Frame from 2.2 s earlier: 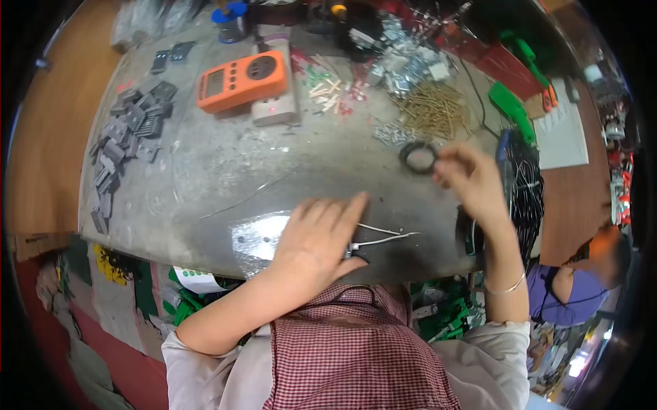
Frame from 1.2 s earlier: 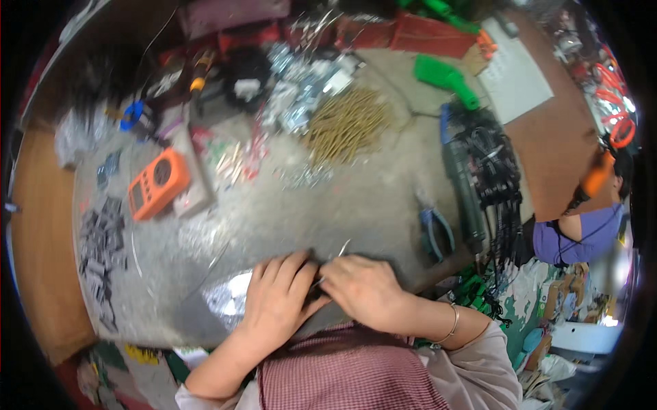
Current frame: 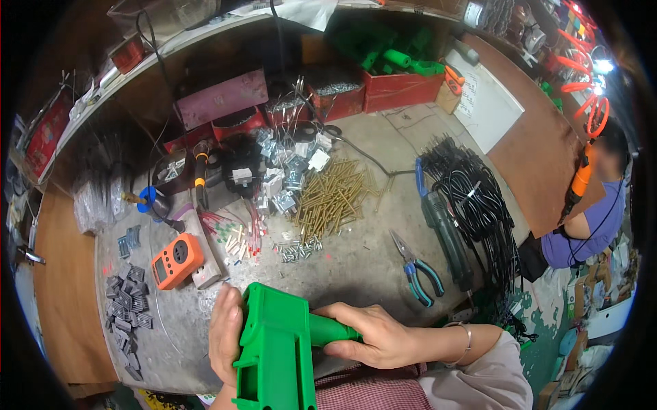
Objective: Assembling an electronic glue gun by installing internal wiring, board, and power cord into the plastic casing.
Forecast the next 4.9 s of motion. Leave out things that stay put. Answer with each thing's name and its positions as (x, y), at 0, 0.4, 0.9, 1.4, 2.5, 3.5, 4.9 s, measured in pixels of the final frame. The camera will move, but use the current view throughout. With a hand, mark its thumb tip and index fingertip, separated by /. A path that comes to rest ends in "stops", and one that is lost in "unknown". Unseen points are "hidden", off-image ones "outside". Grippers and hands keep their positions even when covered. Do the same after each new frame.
green casing main half: (257, 348) (262, 341) (242, 349) (221, 344) (209, 357) (239, 318) (298, 337)
green casing cover half: (289, 336) (338, 295) (384, 114) (371, 125) stops
long brass screws: hidden hidden hidden hidden hidden (351, 215) (304, 321)
left hand: (270, 330)/(231, 304) (283, 325)/(218, 296) (212, 356)/(227, 323) (191, 337)/(213, 317) (186, 359)/(201, 338) (230, 349)/(229, 316) (293, 343)/(273, 310)
right hand: (323, 350)/(314, 318) (346, 310)/(325, 286) (402, 121)/(404, 115) (432, 171)/(433, 171) (438, 162)/(443, 157) (354, 226)/(349, 217) (311, 318)/(327, 304)

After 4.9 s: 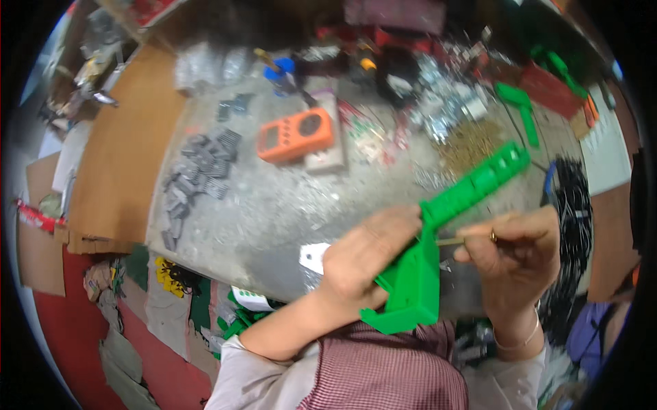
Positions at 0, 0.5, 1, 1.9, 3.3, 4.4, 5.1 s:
black plastic ring gasket: hidden hidden (401, 271) hidden hidden (395, 275) (387, 272)
metal heating plate with white leads in bubble wrap: (316, 260) (316, 260) (333, 256) (335, 254) (337, 258) (321, 264) (333, 270)
green casing main half: (421, 261) (439, 236) (457, 257) (419, 250) (418, 254) (420, 258) (411, 258)
long brass screws: (460, 240) (409, 280) (425, 289) hidden hidden hidden hidden
dark electric screwdriver: (549, 195) (549, 195) (549, 195) (549, 195) (530, 253) (522, 255) (527, 278)
left hand: (415, 265)/(414, 219) (445, 299)/(441, 247) (401, 293)/(408, 247) (399, 305)/(445, 262) (399, 292)/(444, 244) (395, 305)/(395, 257) (352, 273)/(375, 244)
right hand: (468, 239)/(497, 228) (486, 259)/(482, 226) (477, 288)/(481, 260) (441, 281)/(440, 270) (573, 240)/(551, 221) (561, 240)/(545, 230) (575, 265)/(558, 245)

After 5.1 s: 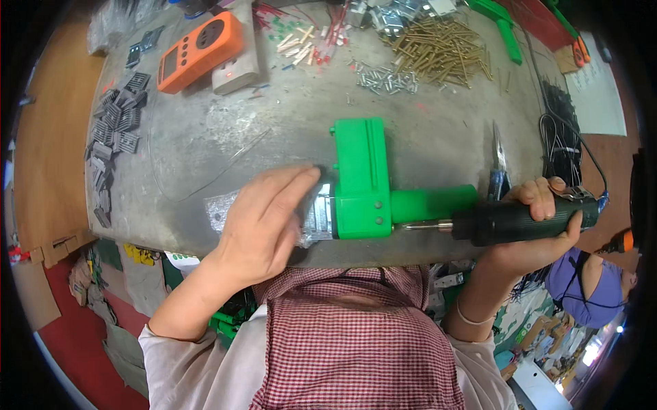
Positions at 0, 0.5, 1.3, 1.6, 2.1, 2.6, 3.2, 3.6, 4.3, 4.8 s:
black plastic ring gasket: (335, 211) (338, 217) (345, 222) (348, 215) (335, 244) (333, 204) (338, 205) (315, 200) hidden hidden
metal heating plate with white leads in bubble wrap: (267, 213) (246, 219) (251, 220) (242, 213) (273, 255) (240, 197) (246, 199) (220, 201) (254, 192) (246, 194)
green casing main half: (368, 190) (372, 189) (377, 190) (380, 183) (387, 237) (359, 211) (361, 212) (335, 212) (363, 211) (356, 214)
dark electric screwdriver: (518, 219) (512, 220) (515, 232) (553, 226) (545, 152) (545, 178) stops
indicator light with red and black wires: hidden hidden hidden hidden hidden hidden hidden (333, 123) (455, 189) (412, 190)
left hand: (291, 214)/(313, 173) (343, 245)/(336, 180) (355, 254)/(342, 184) (339, 243)/(339, 171) (298, 267)/(323, 188) (323, 233)/(323, 165) (327, 238)/(328, 170) (303, 216)/(293, 163) (347, 232)/(334, 214) (353, 236)/(341, 166)
right hand: (579, 217)/(562, 188) (569, 216)/(551, 192) (563, 234)/(552, 214) (598, 211)/(578, 172) (503, 266)/(533, 201) (335, 43)/(348, 43) (324, 21)/(325, 10) (338, 140)/(328, 129) (412, 208)/(409, 190) (381, 202)/(382, 192)

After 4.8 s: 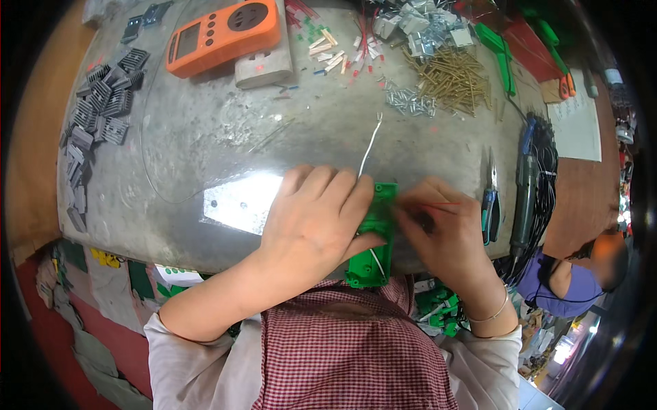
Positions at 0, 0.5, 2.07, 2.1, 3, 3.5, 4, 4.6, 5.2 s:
metal heating plate with white leads in bubble wrap: (259, 203) (264, 214) (260, 214) (260, 212) (250, 231) (236, 216) (253, 203) stops
green casing main half: (378, 228) (378, 242) (380, 243) (380, 241) (409, 248) (410, 226) (377, 218) (379, 225) (379, 225)
indicator light with red and black wires: (429, 207) (406, 231) (412, 200) (413, 199) (371, 307) (356, 288) (377, 198) (364, 207) (379, 208)
left hand: (370, 248)/(367, 181) (370, 245)/(368, 186) (374, 252)/(370, 188) (373, 252)/(369, 188) (389, 248)/(418, 199) (369, 230)/(417, 184) (382, 166)/(392, 142) (365, 175)/(362, 170) (372, 197)/(364, 189)
right hand: (399, 216)/(401, 207) (403, 219)/(400, 207) (397, 231)/(396, 221) (395, 229)/(395, 221) (420, 245)/(426, 236) (392, 259)/(425, 222) (389, 203)/(397, 183) (378, 214)/(383, 202) (400, 226)/(399, 213)

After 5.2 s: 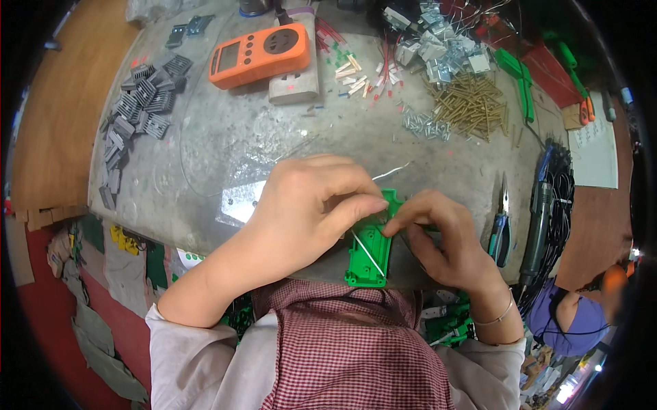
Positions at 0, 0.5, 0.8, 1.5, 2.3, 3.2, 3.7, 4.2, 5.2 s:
indicator light with red and black wires: (384, 219) (409, 209) (416, 208) (385, 187) (405, 201) (402, 192) (403, 191) (402, 190) (392, 183)
left hand: (376, 207)/(371, 200) (406, 219)/(414, 189) (404, 213)/(403, 202) (376, 186)/(374, 178) (386, 200)/(397, 190) (389, 193)/(393, 184) (393, 196)/(396, 184) (391, 189)/(396, 179) (382, 196)/(385, 187)
right hand: (404, 239)/(402, 225) (421, 207)/(422, 200) (429, 213)/(427, 205) (423, 193)/(424, 185) (416, 201)/(423, 193) (411, 191)/(420, 183) (412, 194)/(423, 181) (413, 187)/(421, 192) (432, 246)/(437, 241)

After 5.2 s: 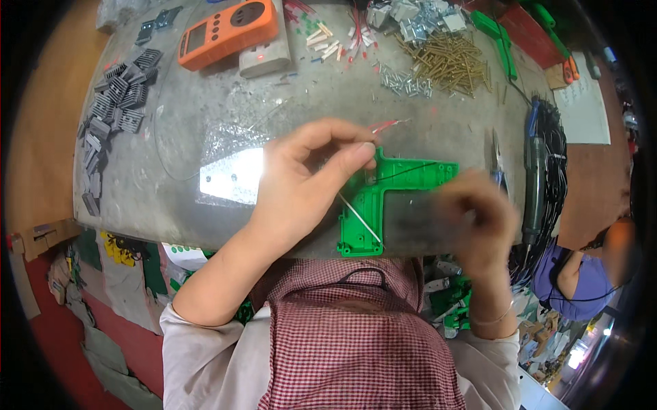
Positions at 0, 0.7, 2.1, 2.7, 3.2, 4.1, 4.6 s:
green casing main half: (373, 191) (373, 191) (373, 191) (373, 191) (373, 191) (375, 191) (386, 190)
gray ribbed plastic piece: hidden hidden hidden (117, 128) (136, 129) (305, 254) (337, 239)
left hand: (368, 153)/(370, 144) (375, 210)/(386, 199) (379, 211)/(384, 204) (371, 213)/(376, 189) (137, 143)/(141, 113) (314, 277)/(315, 218) (312, 250)/(334, 214)
right hand: (430, 204)/(435, 198) (410, 216)/(413, 204) (409, 196)/(395, 222) (455, 191)/(454, 211) (453, 201)/(457, 211) (417, 202)/(425, 168) (416, 200)/(422, 170)

